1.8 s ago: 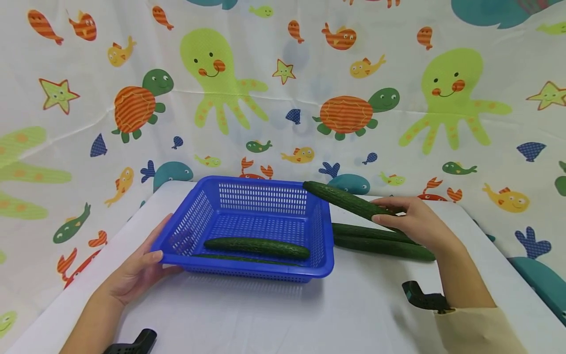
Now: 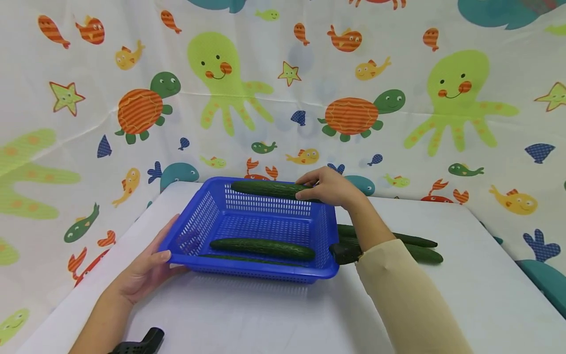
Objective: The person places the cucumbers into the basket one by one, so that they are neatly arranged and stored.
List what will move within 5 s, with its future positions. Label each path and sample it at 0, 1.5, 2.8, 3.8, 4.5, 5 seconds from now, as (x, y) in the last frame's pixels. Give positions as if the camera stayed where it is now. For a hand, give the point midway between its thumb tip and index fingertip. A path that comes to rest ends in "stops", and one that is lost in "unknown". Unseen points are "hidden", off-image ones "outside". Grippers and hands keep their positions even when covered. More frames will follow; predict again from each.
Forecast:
dark green cucumber: (278, 190) (261, 210) (258, 232) stops
right hand: (290, 190) (262, 210) (258, 232) (265, 232) (261, 233) (261, 232)

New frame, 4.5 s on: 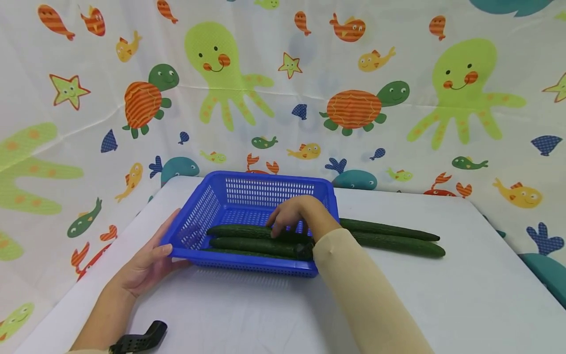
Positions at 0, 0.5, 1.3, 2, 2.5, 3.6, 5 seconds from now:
right hand: (264, 234) (263, 233) (254, 219) (271, 210) (288, 205) (349, 204) (412, 215)

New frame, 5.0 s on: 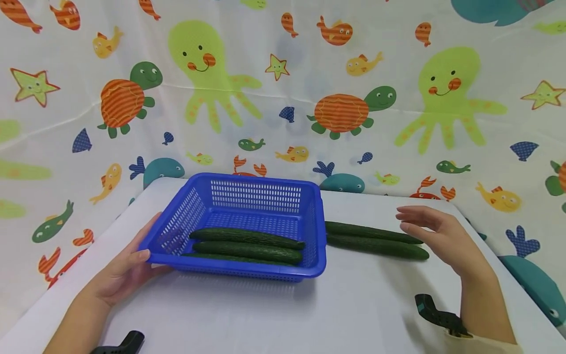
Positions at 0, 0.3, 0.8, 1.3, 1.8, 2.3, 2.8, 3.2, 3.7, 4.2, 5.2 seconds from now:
dark green cucumber: (374, 245) (374, 245) (374, 245) (374, 245) (372, 247) (373, 248) (374, 251) (377, 251) (381, 243) (385, 234) (385, 213)
right hand: (396, 218) (393, 226) (392, 236) (393, 245) (395, 250) (393, 253) (392, 257) (393, 256) (398, 251) (406, 244) (406, 222)

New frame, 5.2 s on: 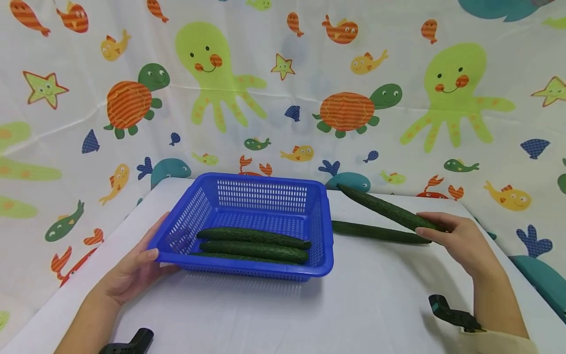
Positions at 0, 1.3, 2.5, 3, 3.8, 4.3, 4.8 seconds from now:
dark green cucumber: (393, 211) (335, 200) (285, 196) (262, 191) (255, 208) (254, 215) (257, 221)
right hand: (413, 222) (356, 205) (308, 194) (283, 189) (272, 205) (270, 212) (272, 221)

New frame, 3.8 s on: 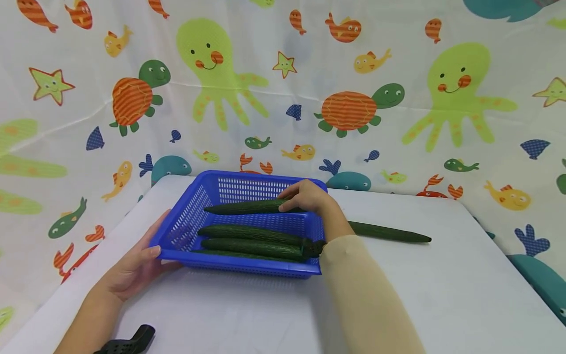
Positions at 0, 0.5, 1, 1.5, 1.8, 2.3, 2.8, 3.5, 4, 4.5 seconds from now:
dark green cucumber: (256, 206) (256, 214) (259, 220) stops
right hand: (274, 204) (271, 211) (273, 220) (270, 221) (269, 216) (264, 198) (275, 179) (308, 180) (330, 184) (352, 195)

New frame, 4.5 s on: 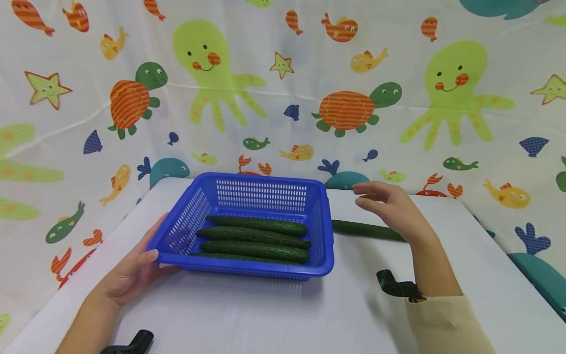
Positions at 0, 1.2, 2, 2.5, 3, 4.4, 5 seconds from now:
dark green cucumber: (378, 231) (378, 231) (378, 231) (378, 231) (377, 232) (376, 226) (380, 216)
right hand: (350, 195) (405, 209) (400, 223) (395, 235) (392, 239) (395, 234) (399, 224)

